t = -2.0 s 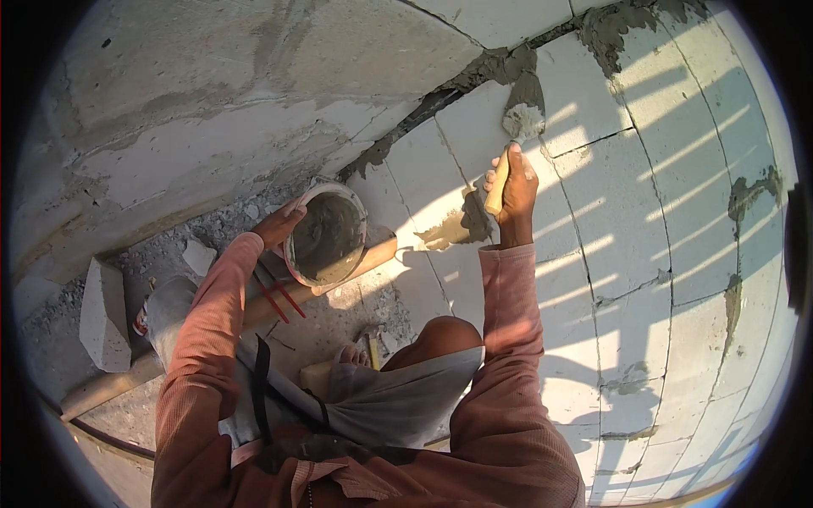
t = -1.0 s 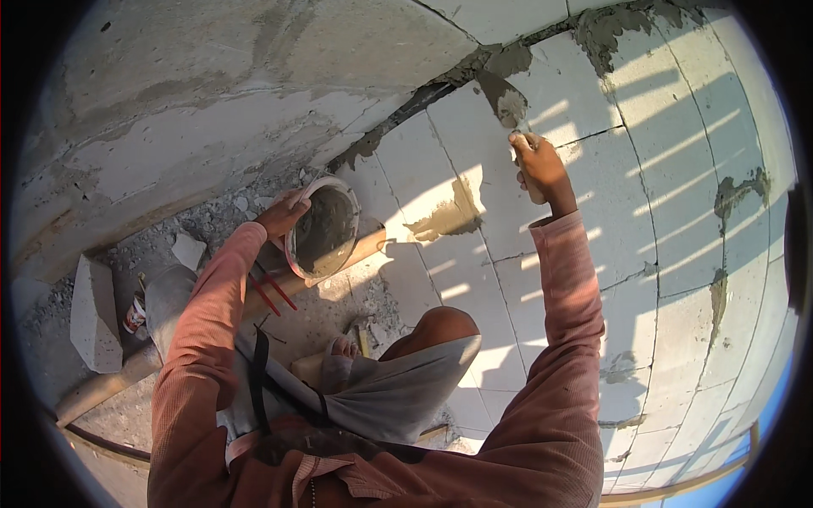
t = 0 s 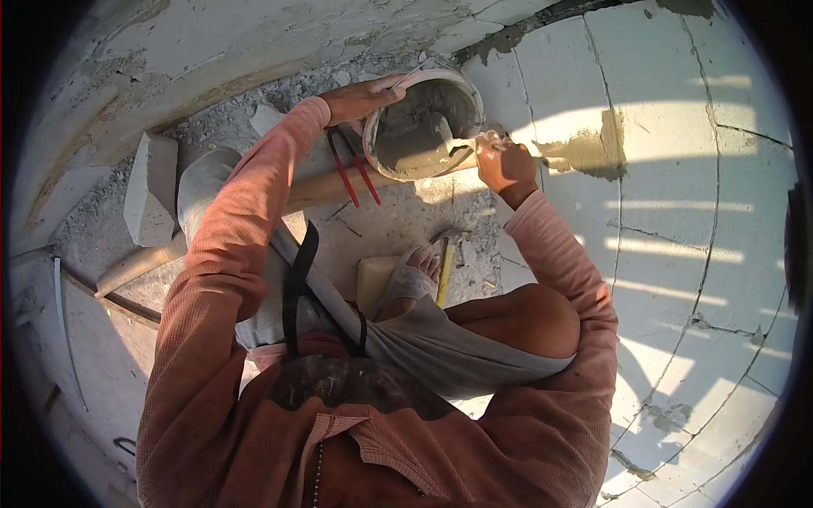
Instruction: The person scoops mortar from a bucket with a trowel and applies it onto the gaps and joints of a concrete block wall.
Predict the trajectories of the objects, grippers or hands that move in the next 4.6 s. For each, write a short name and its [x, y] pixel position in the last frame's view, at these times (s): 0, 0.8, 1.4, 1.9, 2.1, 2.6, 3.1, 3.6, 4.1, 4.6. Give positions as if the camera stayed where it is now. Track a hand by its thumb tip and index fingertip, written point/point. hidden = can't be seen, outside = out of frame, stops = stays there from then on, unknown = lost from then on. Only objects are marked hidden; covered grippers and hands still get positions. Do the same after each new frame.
mortar bucket: [423, 124] [425, 121] [433, 116] [430, 113] [431, 114] [435, 114] [435, 115] [438, 115] [435, 113] [432, 119]
trowel with wooden handle: [442, 144] [416, 141] [653, 84] [698, 48] [718, 85] hidden [725, 37] [721, 69] hidden hidden
left hand: [407, 87]/[402, 72] [408, 86]/[403, 72] [406, 70]/[405, 70] [402, 69]/[407, 67] [403, 70]/[411, 69] [410, 71]/[419, 67] stops
right hand: [487, 149]/[484, 137] [425, 173]/[433, 158] [624, 104]/[619, 89] [698, 62]/[683, 56] [709, 101]/[692, 105] unknown

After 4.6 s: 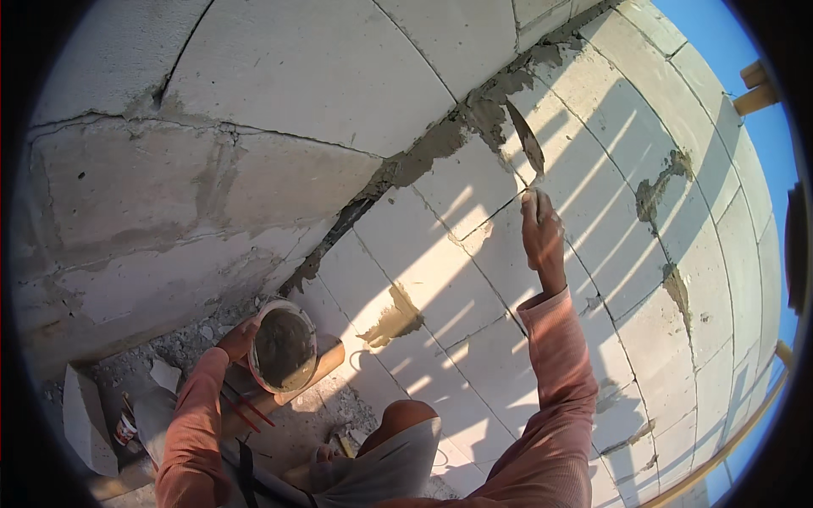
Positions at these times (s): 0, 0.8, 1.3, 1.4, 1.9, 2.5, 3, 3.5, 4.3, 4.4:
trowel with wooden handle: [533, 165] [292, 358] [276, 349] [277, 350] [345, 320] [449, 166] [469, 199] [532, 136] [549, 86] [556, 91]
left hand: [257, 316]/[260, 312] [253, 321]/[252, 317] [258, 324]/[254, 317] [257, 323]/[256, 316] [253, 316]/[253, 312] [248, 319]/[247, 313] [253, 311]/[256, 311] [257, 320]/[259, 313] [250, 332]/[254, 333] [251, 332]/[255, 333]
right hand: [527, 192]/[534, 192] [312, 352]/[312, 351] [297, 360]/[304, 354] [296, 362]/[302, 355] [355, 356]/[361, 341] [445, 183]/[435, 182] [466, 217]/[459, 223] [530, 154]/[528, 169] [555, 84]/[543, 92] [565, 89]/[555, 96]

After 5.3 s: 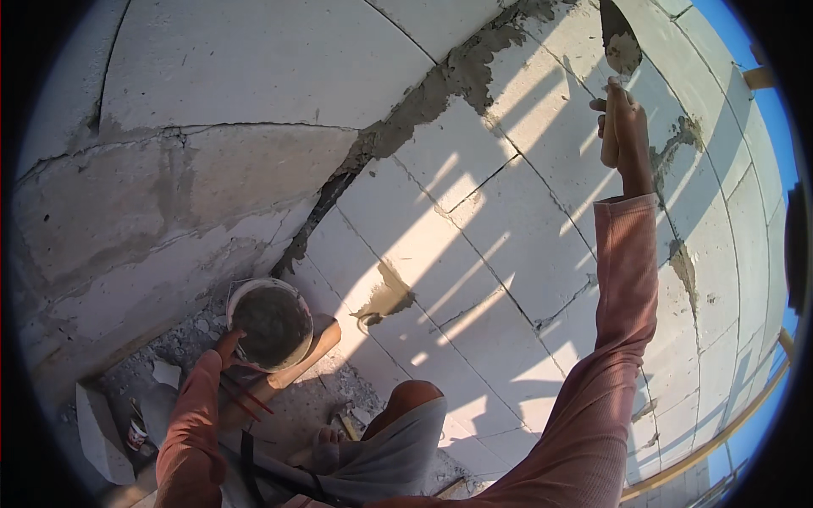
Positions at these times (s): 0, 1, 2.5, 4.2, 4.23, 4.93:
mortar bucket: [271, 325] [379, 270] [373, 231] [270, 398] [262, 404] [287, 367]
trowel with wooden handle: [620, 65] [443, 251] [622, 26] [577, 36] [580, 35] [591, 187]
left hand: [243, 328]/[246, 326] [332, 309]/[323, 317] [294, 317]/[262, 274] [205, 461]/[202, 440] [209, 462]/[206, 444] [222, 383]/[222, 373]
right hand: [612, 76]/[600, 90] [487, 280]/[475, 255] [649, 42]/[637, 51] [590, 37]/[587, 58] [597, 40]/[593, 60] [649, 220]/[619, 246]

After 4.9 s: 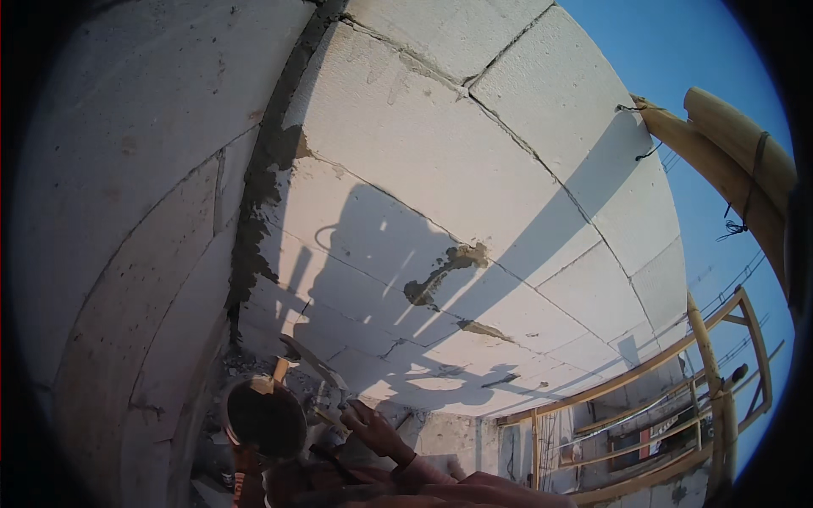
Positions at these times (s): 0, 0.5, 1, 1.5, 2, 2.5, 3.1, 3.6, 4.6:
mortar bucket: [266, 419] [284, 399] [326, 395] [329, 389] [324, 368] [315, 356] [298, 374] [293, 382] [284, 414]
trowel with wooden handle: [327, 378] [343, 416] [355, 401] [328, 409] [387, 378] [518, 140] [516, 129] [549, 108] [492, 225]
left hand: [248, 443]/[244, 436] [262, 422]/[264, 419] [291, 421]/[290, 417] [296, 415]/[293, 405] [299, 402]/[299, 395] [290, 393]/[289, 389] [272, 409]/[268, 404] [275, 425]/[268, 415] [267, 445]/[265, 440]
right hand: [340, 415]/[346, 402] [367, 436]/[373, 422] [382, 415]/[386, 405] [355, 429]/[354, 412] [392, 409]/[402, 394] [539, 189]/[518, 183] [539, 172]/[531, 176] [583, 140]/[559, 148] [510, 260]/[499, 265]

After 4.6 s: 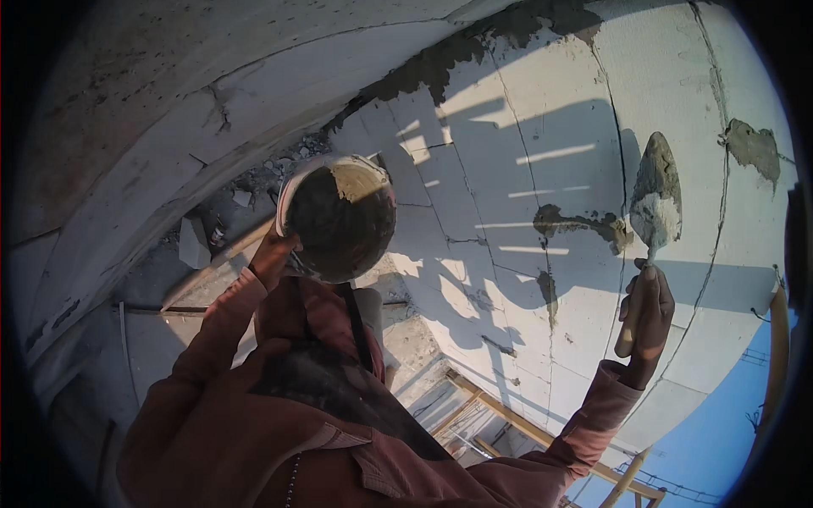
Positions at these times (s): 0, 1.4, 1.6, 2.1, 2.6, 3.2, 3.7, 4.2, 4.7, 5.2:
mortar bucket: [337, 217] [308, 221] [294, 219] [304, 203] [311, 211] [339, 213] [427, 272] [448, 300] [437, 277] [416, 220]
trowel with wooden handle: [654, 226] [776, 225] [764, 213] [789, 216] [714, 176] [425, 283] [421, 300] [436, 316] [455, 328] [531, 334]
left hand: [296, 233]/[296, 227] [279, 244]/[278, 235] [261, 240]/[266, 230] [268, 229]/[273, 208] [282, 223]/[286, 217] [302, 217]/[300, 218] [398, 254]/[409, 230] [420, 286]/[420, 277] [413, 264]/[410, 263] [386, 209]/[388, 209]
right hand: [646, 262]/[629, 258] [770, 252]/[752, 241] [767, 251]/[748, 235] [785, 239]/[769, 233] [711, 208]/[690, 205] [422, 311]/[430, 303] [426, 328]/[430, 327] [425, 345]/[426, 339] [435, 346]/[432, 331] [512, 350]/[510, 327]

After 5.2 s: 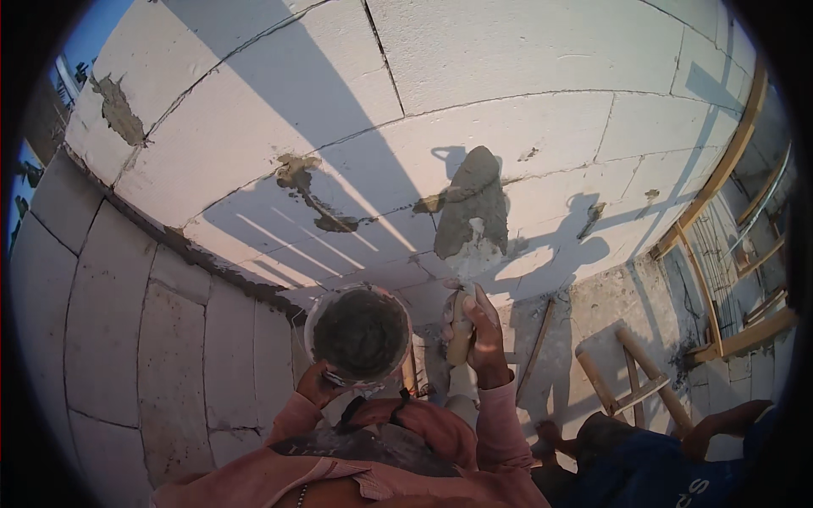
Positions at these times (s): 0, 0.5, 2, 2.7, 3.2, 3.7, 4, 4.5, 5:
mortar bucket: [358, 333] [339, 356] [319, 361] [315, 369] [321, 365] [321, 370] [332, 362] [385, 350] [481, 343]
trowel with wooden handle: [470, 251] [449, 219] [315, 61] [365, 73] [412, 118] [359, 112] [298, 83] [441, 361] [509, 354]
left hand: [329, 362]/[338, 356] [334, 394]/[335, 377] [302, 391]/[312, 379] [302, 400]/[310, 388] [300, 393]/[310, 383] [301, 395]/[312, 385] [310, 388]/[322, 378] [350, 364]/[355, 363] [444, 349]/[447, 331]
right hand: [471, 296]/[451, 284] [461, 267]/[426, 263] [289, 98]/[289, 112] [378, 106]/[391, 118] [405, 158]/[425, 153] [335, 151]/[342, 153] [300, 125]/[307, 137] [446, 392]/[464, 376] [521, 375]/[528, 373]

